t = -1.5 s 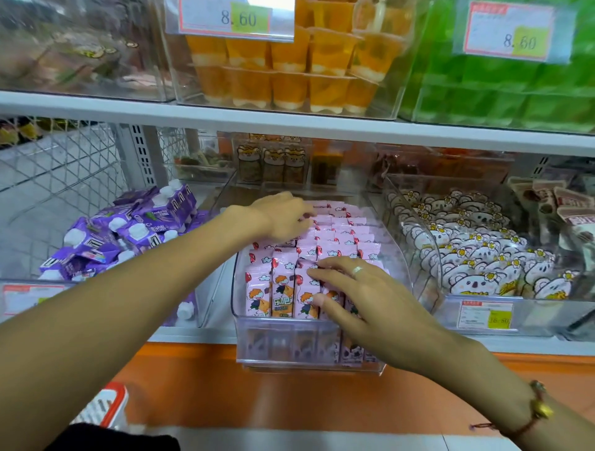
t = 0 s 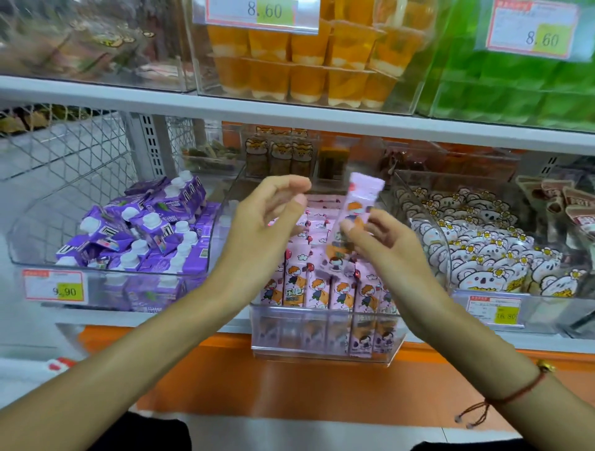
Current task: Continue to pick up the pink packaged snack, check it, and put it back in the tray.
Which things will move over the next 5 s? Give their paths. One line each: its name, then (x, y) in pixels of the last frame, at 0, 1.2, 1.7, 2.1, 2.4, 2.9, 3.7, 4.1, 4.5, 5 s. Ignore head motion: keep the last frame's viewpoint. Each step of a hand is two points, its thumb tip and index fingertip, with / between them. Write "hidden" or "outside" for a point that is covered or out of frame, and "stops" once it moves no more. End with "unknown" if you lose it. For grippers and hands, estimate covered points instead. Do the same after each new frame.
pink cartoon snack packet: (351, 226) (334, 220) (328, 218) (322, 234) (321, 225) (327, 193) (279, 187) (301, 203) (318, 211) (316, 233)
left hand: (302, 199)/(313, 185) (332, 239)/(331, 201) (321, 228)/(325, 195) (312, 211)/(317, 224) (315, 219)/(321, 210) (322, 204)/(306, 181) (284, 192)/(266, 175) (309, 205)/(295, 194) (327, 216)/(319, 205) (316, 226)/(323, 225)
right hand: (339, 222)/(341, 215) (340, 236)/(344, 206) (346, 235)/(340, 201) (343, 238)/(325, 213) (336, 237)/(327, 207) (334, 238)/(343, 195) (322, 240)/(318, 216) (321, 246)/(315, 232) (322, 247)/(315, 235) (325, 249)/(319, 227)

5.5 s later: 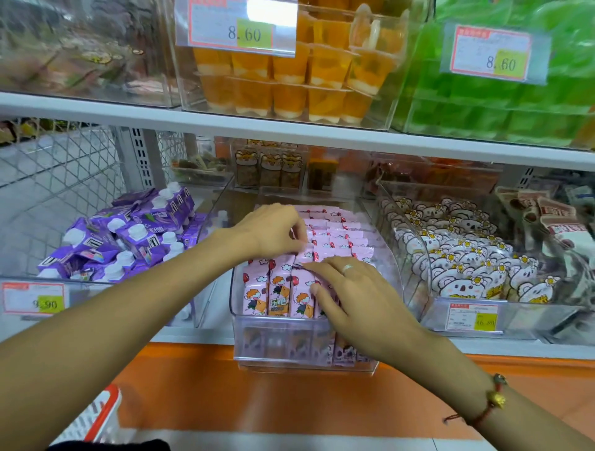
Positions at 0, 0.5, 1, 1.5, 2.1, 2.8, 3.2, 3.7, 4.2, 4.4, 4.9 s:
pink cartoon snack packet: (303, 255) (266, 202) (314, 256) (316, 240) (319, 234) (315, 247) (310, 237) (298, 216) (308, 221) (296, 222) (280, 220)
left hand: (310, 244)/(305, 244) (243, 168)/(246, 168) (295, 232)/(294, 210) (335, 268)/(309, 229) (316, 253)/(317, 225) (313, 246)/(310, 232) (303, 256)/(314, 222) (301, 230)/(285, 207) (292, 229)/(275, 218) (281, 226)/(267, 206) (277, 219)/(270, 189)
right hand: (311, 279)/(299, 257) (315, 263)/(308, 241) (306, 241)/(313, 228) (315, 239)/(322, 228) (316, 239)/(329, 227) (322, 239)/(322, 213) (313, 257)/(314, 223) (310, 252)/(314, 220) (336, 230)/(331, 216) (326, 231)/(317, 218) (303, 269)/(300, 243)

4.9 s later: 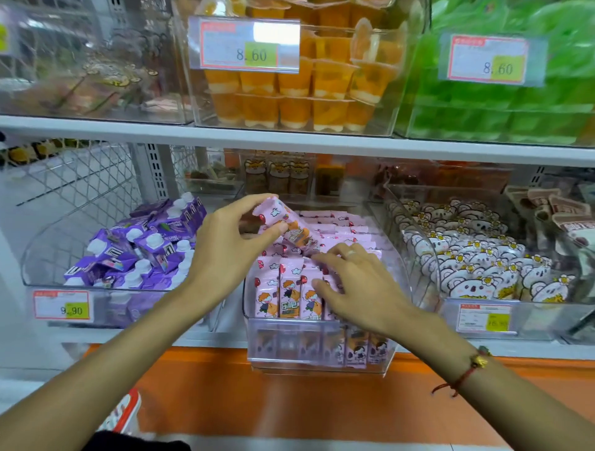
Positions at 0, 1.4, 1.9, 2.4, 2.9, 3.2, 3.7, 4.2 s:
pink cartoon snack packet: (289, 226) (315, 260) hidden hidden hidden hidden hidden hidden
pink cartoon snack packet: hidden hidden (314, 268) (300, 219) (317, 238) (341, 242) (334, 239) (327, 249)
left hand: (286, 224)/(279, 196) (318, 257)/(314, 261) (322, 265)/(321, 260) (282, 183)/(286, 183) (298, 203)/(306, 195) (325, 256)/(323, 233) (326, 251)/(328, 229) (331, 242)/(326, 238)
right hand: (313, 272)/(309, 247) (313, 282)/(310, 255) (321, 289)/(311, 269) (322, 284)/(311, 271) (310, 250)/(305, 230) (329, 240)/(325, 240) (346, 230)/(338, 217) (337, 235)/(338, 232)

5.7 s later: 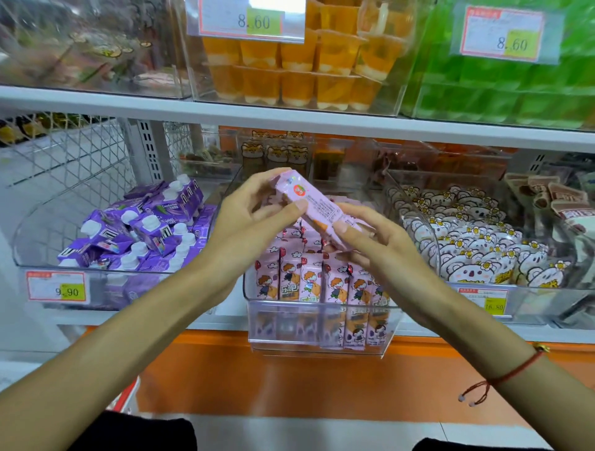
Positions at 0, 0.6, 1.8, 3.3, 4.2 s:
pink cartoon snack packet: (318, 208) (304, 192) hidden hidden hidden
pink cartoon snack packet: (310, 292) (310, 292) (313, 295) (343, 219) (331, 225)
left hand: (304, 208)/(293, 171) (293, 184)/(285, 172) (319, 253)/(321, 245) (329, 237)/(325, 208) (339, 245)/(332, 212)
right hand: (334, 229)/(325, 208) (337, 210)/(340, 203) (316, 280)/(310, 255) (335, 227)/(336, 219) (336, 222)/(344, 208)

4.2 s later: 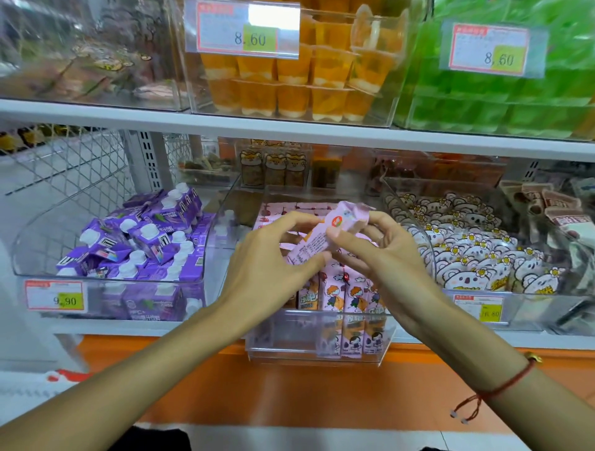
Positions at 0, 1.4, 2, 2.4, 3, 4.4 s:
pink cartoon snack packet: (325, 234) (325, 235) (329, 234) (297, 223) (311, 297) (309, 305)
left hand: (334, 254)/(327, 221) (330, 254)/(323, 223) (332, 264)/(319, 228) (302, 225)/(303, 159) (320, 291)/(322, 251) (314, 169)/(318, 175)
right hand: (331, 231)/(339, 217) (328, 224)/(338, 215) (330, 231)/(326, 192) (332, 254)/(331, 216) (370, 246)/(360, 228) (380, 241)/(390, 238)

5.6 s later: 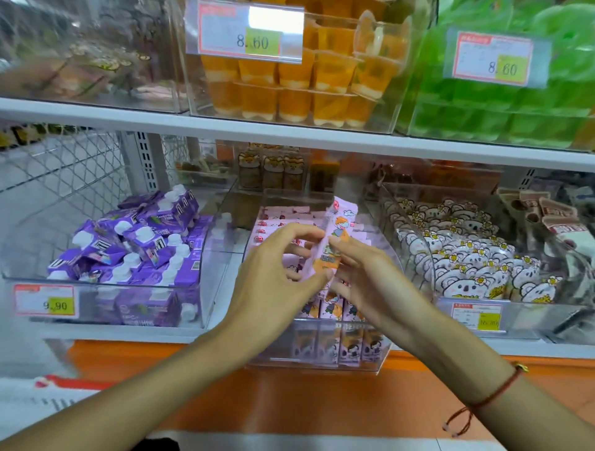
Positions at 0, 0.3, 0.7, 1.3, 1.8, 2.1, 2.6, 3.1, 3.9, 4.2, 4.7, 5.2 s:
pink cartoon snack packet: (329, 242) (329, 239) (330, 235) (334, 259) (326, 246) (303, 229) (309, 236) (381, 196) (324, 190) (326, 196) (318, 208) hidden
left hand: (335, 269)/(330, 232) (326, 256)/(332, 230) (326, 252)/(332, 218) (332, 250)/(344, 261) (322, 256)/(331, 232) (322, 242)/(307, 220) (324, 239)/(308, 211) (315, 212)/(323, 205) (315, 222)/(316, 224) (307, 198)/(311, 180) (317, 201)/(319, 197) (323, 214)/(319, 216)
right hand: (325, 240)/(307, 237) (333, 241)/(329, 232) (322, 241)/(321, 224) (335, 226)/(335, 227) (341, 238)/(336, 204) (304, 273)/(315, 229) (315, 267)/(320, 222) (370, 200)/(395, 190) (328, 184)/(325, 169) (329, 194)/(326, 179) (333, 218)/(329, 213) (322, 277)/(316, 257)

